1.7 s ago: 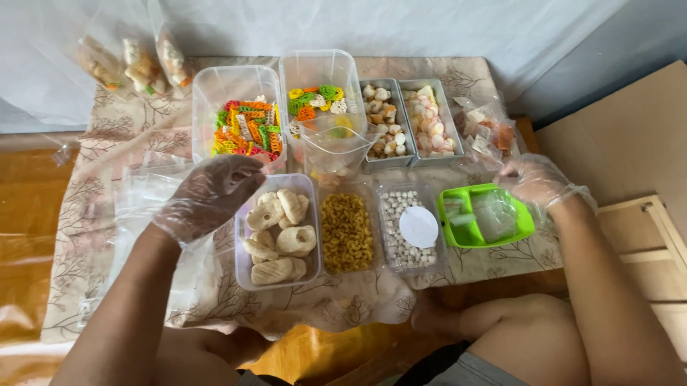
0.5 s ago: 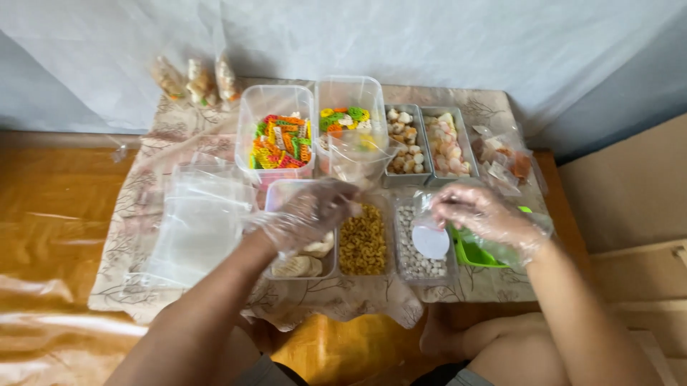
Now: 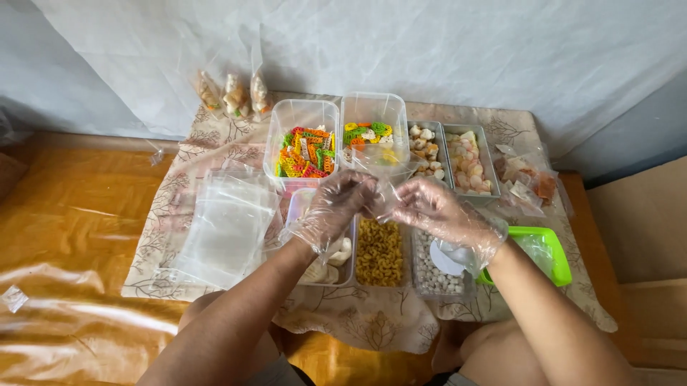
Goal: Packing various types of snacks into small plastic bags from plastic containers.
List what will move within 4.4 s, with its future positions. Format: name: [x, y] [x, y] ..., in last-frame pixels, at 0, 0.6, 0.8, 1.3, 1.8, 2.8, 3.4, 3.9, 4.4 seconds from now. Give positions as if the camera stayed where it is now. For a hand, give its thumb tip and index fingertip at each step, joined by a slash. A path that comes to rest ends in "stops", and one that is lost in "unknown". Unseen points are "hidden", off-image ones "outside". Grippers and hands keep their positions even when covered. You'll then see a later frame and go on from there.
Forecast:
small clear zip bag: [384, 199] [383, 187] [388, 189] [395, 203] [394, 214] [398, 210] [392, 216] [383, 225] [389, 228]
left hand: [374, 184]/[375, 182] [364, 170]/[361, 173] [370, 169]/[367, 174] [398, 228]/[386, 161] [401, 225]/[401, 194] [399, 229]/[396, 202] [398, 224]/[393, 211] [392, 239]/[390, 220] [397, 250]/[393, 228]
right hand: [399, 210]/[396, 199] [401, 203]/[402, 199] [395, 206]/[396, 208] [403, 216]/[409, 221] [402, 227]/[411, 228] [406, 207]/[417, 200] [393, 225]/[397, 227] [390, 233]/[387, 233] [399, 239]/[395, 236]

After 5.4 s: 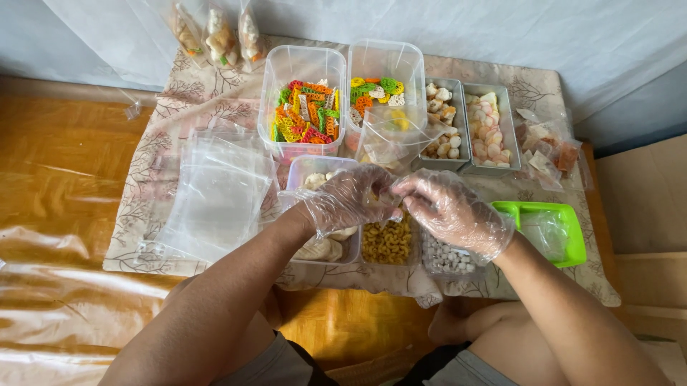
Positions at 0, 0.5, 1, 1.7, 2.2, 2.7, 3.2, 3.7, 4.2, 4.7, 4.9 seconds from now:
handful of yellow macaroni: hidden hidden hidden [397, 202] [419, 193] [412, 190] [412, 195] [410, 194] [415, 192] [409, 182] [405, 182]
left hand: [396, 210]/[387, 196] [386, 200]/[378, 183] [389, 203]/[383, 184] [391, 208]/[386, 183] [395, 215]/[392, 188] [394, 217]/[391, 191] [394, 214]/[390, 192] [393, 213]/[386, 195] [393, 214]/[389, 193] [402, 215]/[394, 195] [402, 212]/[392, 195]
right hand: [410, 200]/[401, 198] [389, 225]/[390, 200] [377, 221]/[382, 201] [387, 207]/[394, 200] [410, 205]/[416, 191] [404, 198]/[402, 183] [402, 206]/[396, 196] [402, 204]/[394, 197] [404, 199]/[401, 192] [398, 190]/[399, 176] [393, 190]/[398, 177]

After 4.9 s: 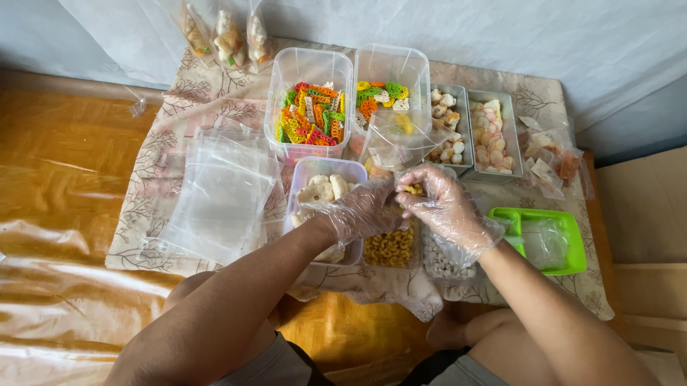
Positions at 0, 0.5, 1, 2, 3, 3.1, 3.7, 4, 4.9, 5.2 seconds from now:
handful of yellow macaroni: [411, 189] [413, 187] [423, 192] [427, 191] [426, 191] [426, 192] [424, 192] [423, 195] [419, 195] [407, 197]
right hand: [399, 196]/[404, 183] [403, 190]/[406, 179] [412, 199]/[411, 187] [425, 200]/[410, 183] [410, 194]/[404, 180] [411, 199]/[404, 184] [413, 201]/[402, 188] [417, 202]/[404, 186] [426, 208]/[405, 195] [423, 204]/[407, 193]

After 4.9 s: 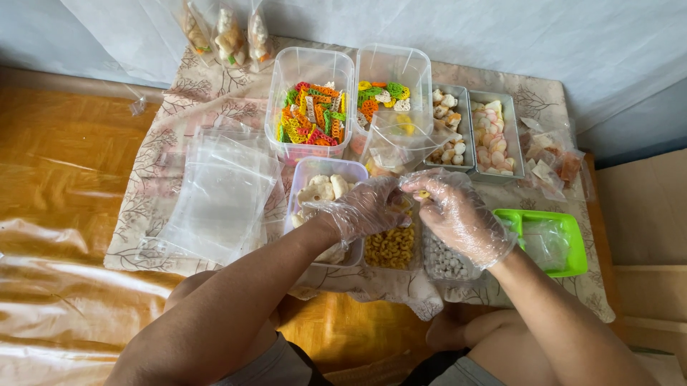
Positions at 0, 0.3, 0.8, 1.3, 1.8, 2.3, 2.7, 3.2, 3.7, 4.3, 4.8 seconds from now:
small clear zip bag: [397, 202] [397, 201] [394, 197] [390, 188] [391, 192] [398, 203] [397, 203] [397, 203] [397, 203] [400, 203] [399, 193]
handful of yellow macaroni: hidden hidden hidden hidden [409, 210] [425, 195] [421, 197] [421, 200] [418, 200] [425, 198] hidden
left hand: [409, 219]/[397, 202] [409, 218]/[398, 202] [405, 208]/[394, 191] [398, 198]/[389, 182] [398, 206]/[391, 186] [409, 218]/[402, 199] [411, 220]/[402, 199] [410, 219]/[400, 203] [411, 219]/[400, 202] [411, 219]/[401, 199] [407, 207]/[399, 186]
right hand: [427, 208]/[407, 195] [424, 205]/[409, 193] [423, 195]/[417, 188] [382, 221]/[383, 221] [401, 221]/[404, 205] [407, 201]/[407, 185] [410, 206]/[403, 191] [411, 208]/[405, 199] [412, 212]/[406, 200] [412, 207]/[408, 197] [411, 207]/[404, 193]

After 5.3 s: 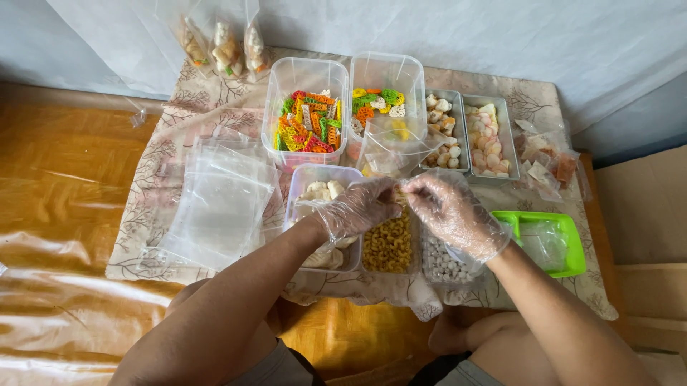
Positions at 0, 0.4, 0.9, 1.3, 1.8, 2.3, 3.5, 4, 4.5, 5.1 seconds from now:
left hand: [403, 209]/[401, 191] [400, 213]/[406, 194] [404, 224]/[408, 205] [407, 220]/[407, 203] [401, 223]/[406, 209] [399, 216]/[405, 213] [402, 209]/[405, 195] [404, 215]/[407, 192] stops
right hand: [409, 197]/[406, 191] [405, 203]/[406, 197] [403, 210]/[406, 204] [402, 209]/[411, 205] [404, 214]/[412, 207] [405, 217]/[414, 210] [406, 201]/[406, 189] [406, 205]/[406, 200] [411, 212]/[413, 204] [409, 211]/[416, 205]

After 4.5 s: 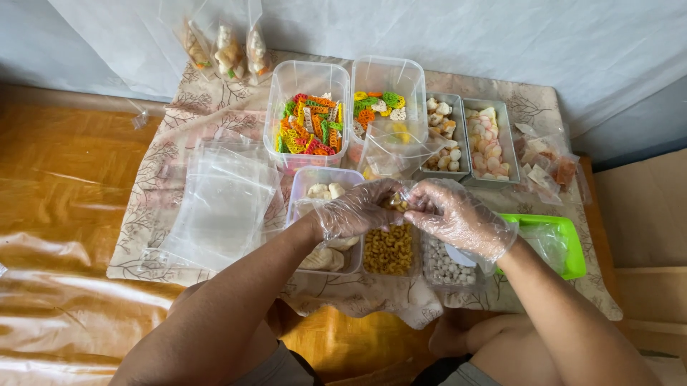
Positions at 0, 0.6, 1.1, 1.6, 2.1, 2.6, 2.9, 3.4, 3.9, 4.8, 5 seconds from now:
left hand: [405, 220]/[409, 195] [409, 221]/[414, 194] [405, 218]/[410, 197] [409, 216]/[410, 194] [408, 216]/[406, 197] [407, 215]/[404, 200] [404, 214]/[402, 202] [404, 205]/[399, 190] [409, 211]/[408, 198] [402, 199]/[408, 194] [403, 197]/[406, 190]
right hand: [412, 217]/[414, 208] [411, 215]/[418, 209] [410, 217]/[417, 208] [406, 214]/[415, 209] [405, 212]/[414, 207] [407, 210]/[414, 211] [410, 210]/[418, 208] [408, 206]/[408, 196] [407, 203]/[402, 194] [415, 202]/[413, 200] [416, 202]/[416, 183]

